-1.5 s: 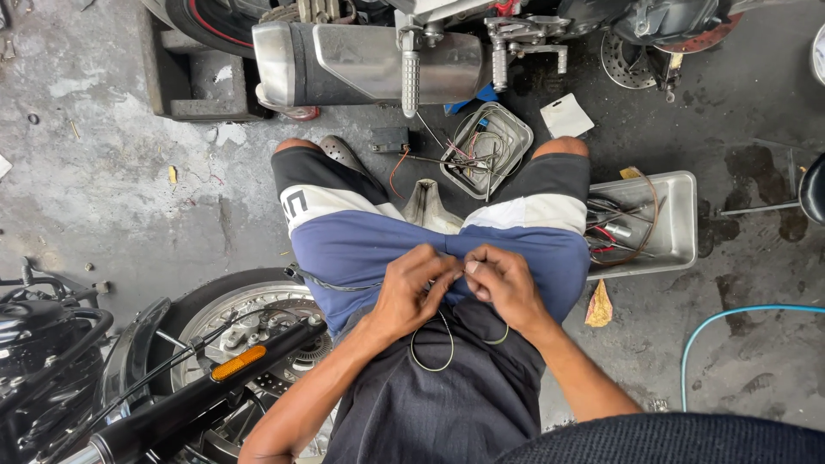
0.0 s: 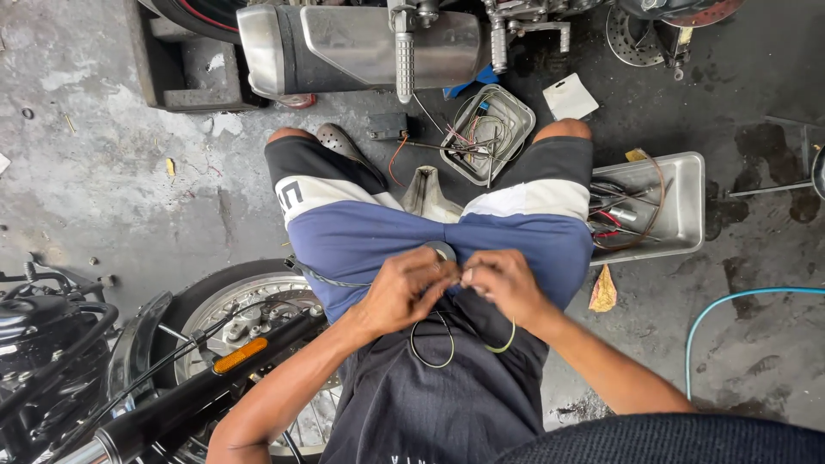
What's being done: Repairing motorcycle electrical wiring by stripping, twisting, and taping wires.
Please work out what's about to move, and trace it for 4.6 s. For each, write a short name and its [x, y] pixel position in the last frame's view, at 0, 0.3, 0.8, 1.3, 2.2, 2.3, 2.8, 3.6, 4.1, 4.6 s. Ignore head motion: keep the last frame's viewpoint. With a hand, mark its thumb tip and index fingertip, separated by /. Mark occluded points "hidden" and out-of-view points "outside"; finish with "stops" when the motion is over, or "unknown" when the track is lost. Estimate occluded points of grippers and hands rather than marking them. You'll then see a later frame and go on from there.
thin green and black spliced wire: [459, 278] [450, 275] [453, 275] [448, 268] [454, 271] [453, 269] [451, 272] [453, 271] [438, 240] [407, 210]
black electrical tape roll with green core: [440, 254] [440, 254] [440, 254] [440, 254] [440, 254] [440, 254] [440, 254] [440, 254] [440, 254] [497, 234]
left hand: [454, 277]/[458, 274] [443, 272]/[446, 271] [444, 275]/[450, 272] [446, 266]/[440, 271] [450, 268]/[447, 272] [451, 270]/[448, 272] [448, 278]/[447, 271] [447, 273]/[450, 260] [416, 245]/[419, 246] [396, 229]/[397, 215]
right hand: [465, 275]/[460, 278] [461, 276]/[456, 275] [459, 272]/[453, 275] [451, 271]/[451, 267] [463, 269]/[458, 266] [463, 269]/[458, 268] [460, 269]/[455, 269] [462, 274]/[454, 271] [472, 238]/[456, 246] [519, 234]/[512, 230]

